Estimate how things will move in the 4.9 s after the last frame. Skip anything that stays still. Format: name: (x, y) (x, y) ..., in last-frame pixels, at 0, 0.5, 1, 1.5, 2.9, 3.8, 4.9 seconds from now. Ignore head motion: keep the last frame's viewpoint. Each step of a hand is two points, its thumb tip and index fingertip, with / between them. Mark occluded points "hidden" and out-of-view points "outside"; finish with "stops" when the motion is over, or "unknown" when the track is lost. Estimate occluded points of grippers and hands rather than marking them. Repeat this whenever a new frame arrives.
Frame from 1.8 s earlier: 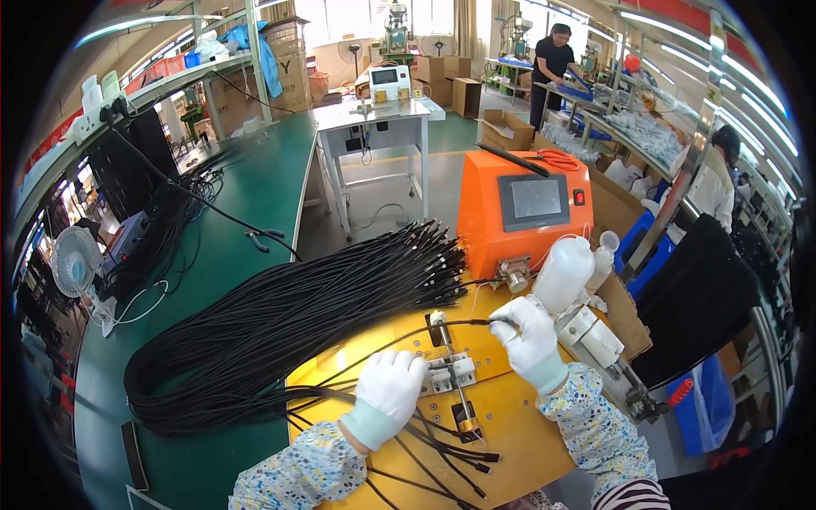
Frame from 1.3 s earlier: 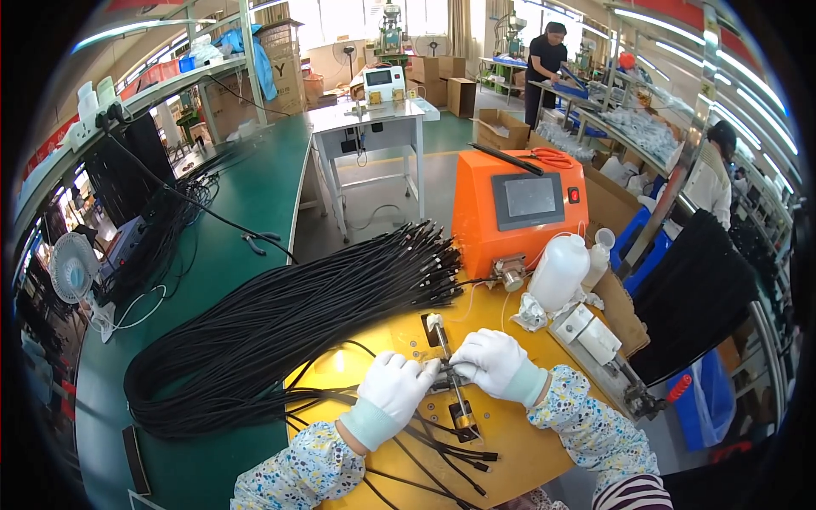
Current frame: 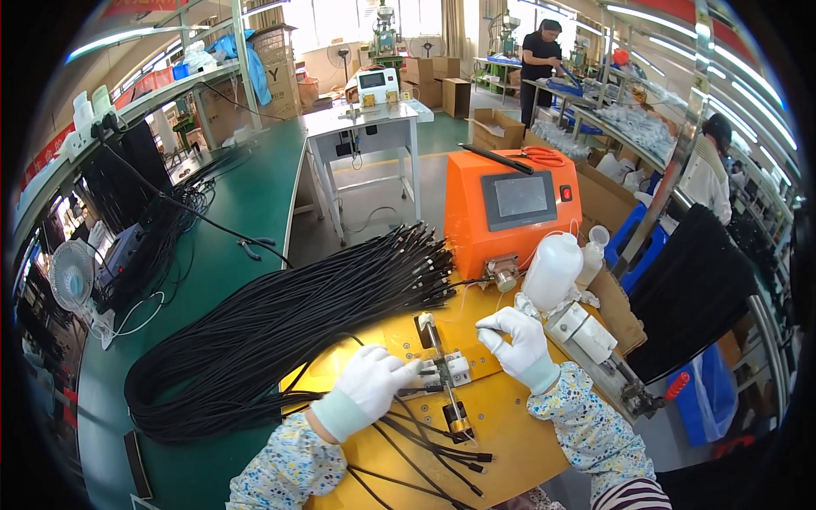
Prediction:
black braided cable: (352, 337) (344, 340) (343, 358) (344, 375) (372, 409) stops
bunch of black cables: (403, 436) (403, 436) (403, 436) (403, 436) (355, 439) stops
left hand: (396, 382)/(420, 365) (393, 401)/(396, 392) (422, 407)/(416, 399) (437, 409)/(438, 413) (453, 505)/(463, 498) (468, 458)/(467, 455) (462, 499)/(479, 462)

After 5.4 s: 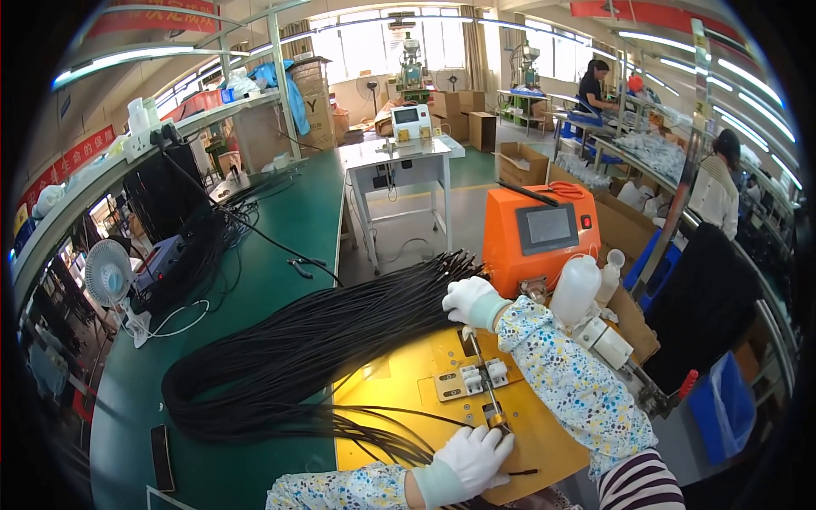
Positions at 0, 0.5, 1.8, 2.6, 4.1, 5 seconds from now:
bunch of black cables: (383, 441) (424, 470) stops
black braided cable: (440, 314) (431, 321) (384, 357) (373, 366) (467, 446) (467, 446)
black braided cable: hidden hidden hidden (465, 310) (386, 392) (384, 382)
left hand: (505, 480)/(515, 443) (517, 454)/(528, 407) (455, 388)/(466, 373) (453, 392)/(469, 374) (475, 386)/(478, 385) (454, 392)/(469, 372)
right hand: (451, 316)/(451, 311) (454, 323)/(450, 312) (487, 374)/(489, 370) (488, 314)/(485, 308) (488, 377)/(488, 378) (469, 317)/(471, 313)

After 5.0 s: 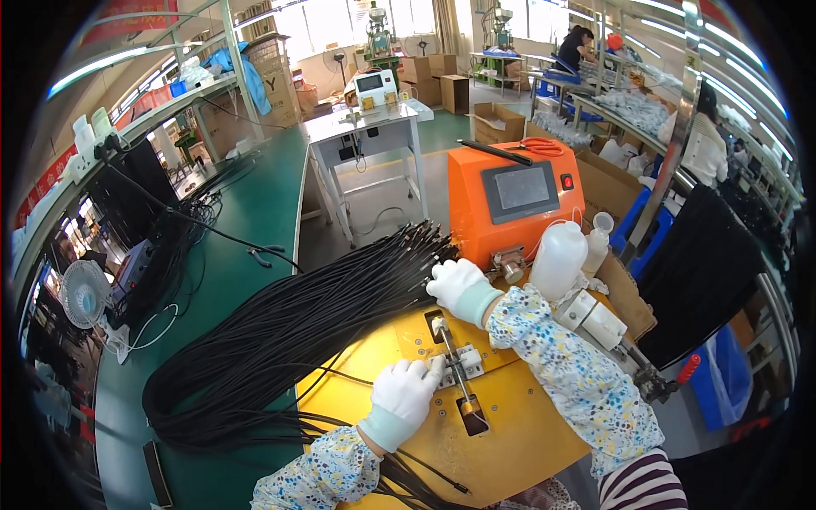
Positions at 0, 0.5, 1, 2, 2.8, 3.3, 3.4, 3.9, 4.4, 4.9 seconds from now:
black braided cable: (351, 376) (348, 378) (341, 375) (437, 458) stops
black braided cable: (421, 296) (394, 345) (404, 337) (353, 374) (354, 374) (348, 364) (347, 364) hidden hidden hidden
black braided cable: hidden hidden hidden hidden (416, 283) (402, 326) (404, 326) (358, 365) stops
left hand: (427, 383)/(442, 360) (428, 380)/(438, 359) (417, 383)/(421, 366) (432, 377)/(439, 360) (430, 383)/(442, 357) (422, 373)/(426, 349) (422, 375)/(426, 353) (445, 384)/(445, 373) (442, 377)/(446, 360) (429, 385)/(441, 358)
right hand: (441, 295)/(442, 291) (474, 339)/(478, 332) (478, 337)/(482, 331) (466, 359)/(466, 354) (432, 290)/(433, 282) (476, 323)/(479, 315) (477, 322)/(481, 313) (473, 371)/(466, 368) (467, 362)/(464, 361) (424, 306)/(425, 300)

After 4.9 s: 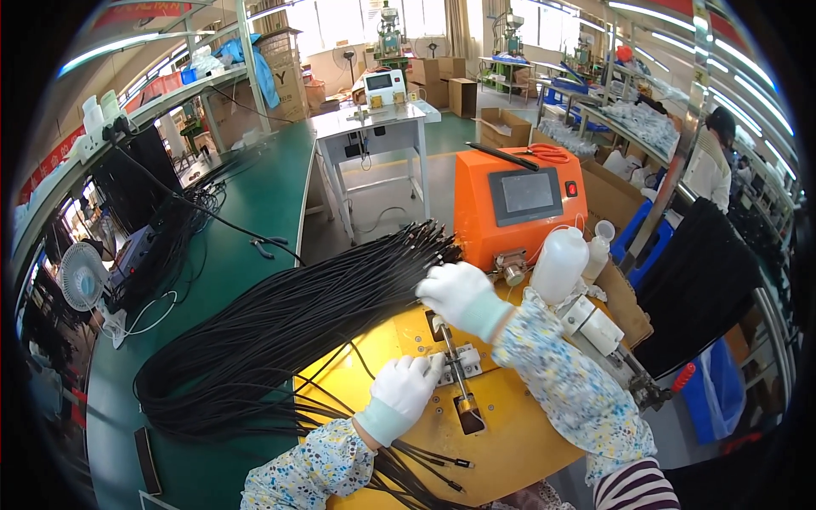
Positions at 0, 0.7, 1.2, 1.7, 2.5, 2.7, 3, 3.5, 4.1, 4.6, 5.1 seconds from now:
black braided cable: (361, 358) (360, 357) (367, 362) (444, 419) stops
black braided cable: hidden (420, 293) (409, 334) (364, 357) stops
left hand: (428, 382)/(441, 356) (425, 380)/(437, 355) (445, 416)/(453, 395) (441, 378)/(440, 368) (444, 377)/(445, 376) (446, 374)/(444, 367) (446, 379)/(445, 373) (449, 385)/(451, 383) (446, 389)/(445, 383) (436, 379)/(442, 361) (425, 382)/(441, 359)
right hand: (426, 304)/(428, 299) (455, 291)/(449, 284) (501, 330)/(495, 317) (471, 361)/(467, 359) (461, 370)/(458, 371) (465, 365)/(464, 362) (461, 371)/(460, 369) (473, 363)/(468, 358) (469, 376)/(464, 373) (468, 360)/(463, 356) (439, 305)/(440, 301)

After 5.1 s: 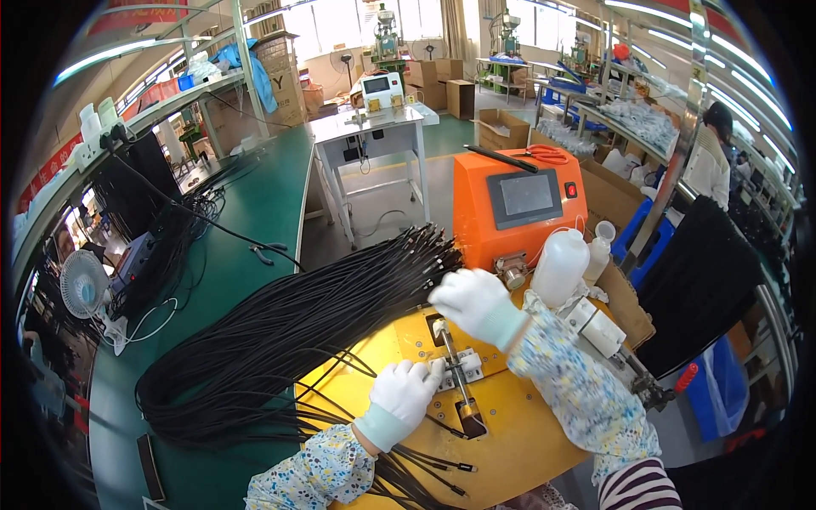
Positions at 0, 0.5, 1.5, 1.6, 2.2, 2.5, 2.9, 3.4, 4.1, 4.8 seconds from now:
black braided cable: (362, 362) (366, 359) (360, 362) (360, 361) (437, 438) stops
black braided cable: hidden (392, 275) (411, 335) (410, 340) (381, 341) (376, 348) (381, 347) (376, 345) (377, 352) hidden
black braided cable: hidden hidden hidden hidden hidden hidden (383, 286) (383, 285) (461, 371) (447, 367)
left hand: (426, 387)/(441, 364) (433, 386)/(447, 362) (433, 397)/(444, 385) (433, 396)/(444, 390) (431, 389)/(450, 367) (427, 386)/(441, 362) (433, 385)/(446, 361) (424, 383)/(440, 361) (440, 390)/(444, 377) (441, 379)/(447, 358)
right hand: (438, 310)/(439, 306) (413, 284)/(416, 281) (477, 342)/(477, 339) (474, 343)/(475, 341) (465, 363)/(464, 357) (455, 348)/(457, 342) (402, 299)/(402, 291) (419, 285)/(411, 277) (461, 384)/(459, 375) (469, 369)/(468, 362)

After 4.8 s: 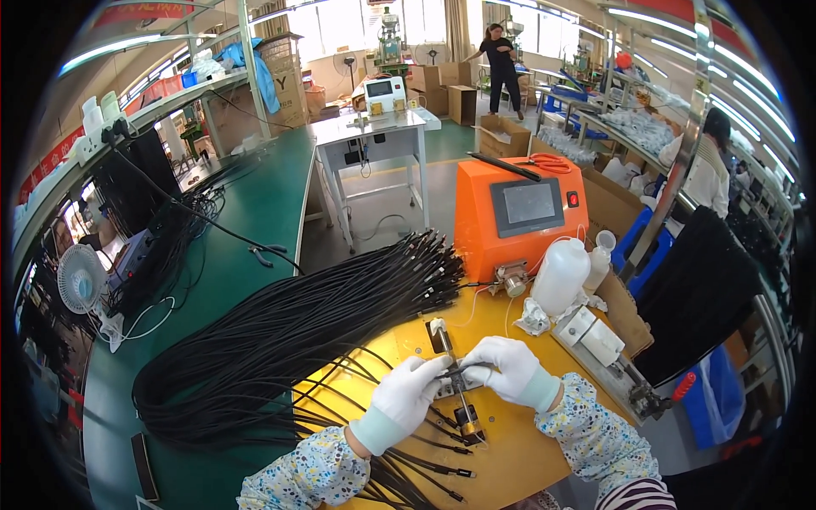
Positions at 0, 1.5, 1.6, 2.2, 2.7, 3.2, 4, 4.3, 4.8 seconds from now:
black braided cable: (446, 374) (364, 350) (359, 361) (368, 360) hidden hidden hidden hidden hidden
black braided cable: hidden (448, 332) (447, 327) (463, 380) (388, 357) (387, 352) (367, 355) stops
black braided cable: hidden hidden hidden hidden hidden hidden (413, 301) (439, 309) (462, 387)
left hand: (440, 385)/(446, 365) (420, 385)/(427, 365) (421, 390)/(430, 369) (450, 394)/(455, 380) (442, 394)/(445, 378) (422, 394)/(443, 369) (427, 393)/(437, 369) (426, 388)/(428, 376) (436, 395)/(439, 381)
right hand: (468, 376)/(467, 368) (508, 328)/(504, 316) (510, 327)/(507, 315) (460, 388)/(456, 381) (466, 377)/(466, 376) (442, 319)/(444, 311) (447, 302)/(438, 292) (494, 312)/(489, 302) (463, 397)/(460, 390)

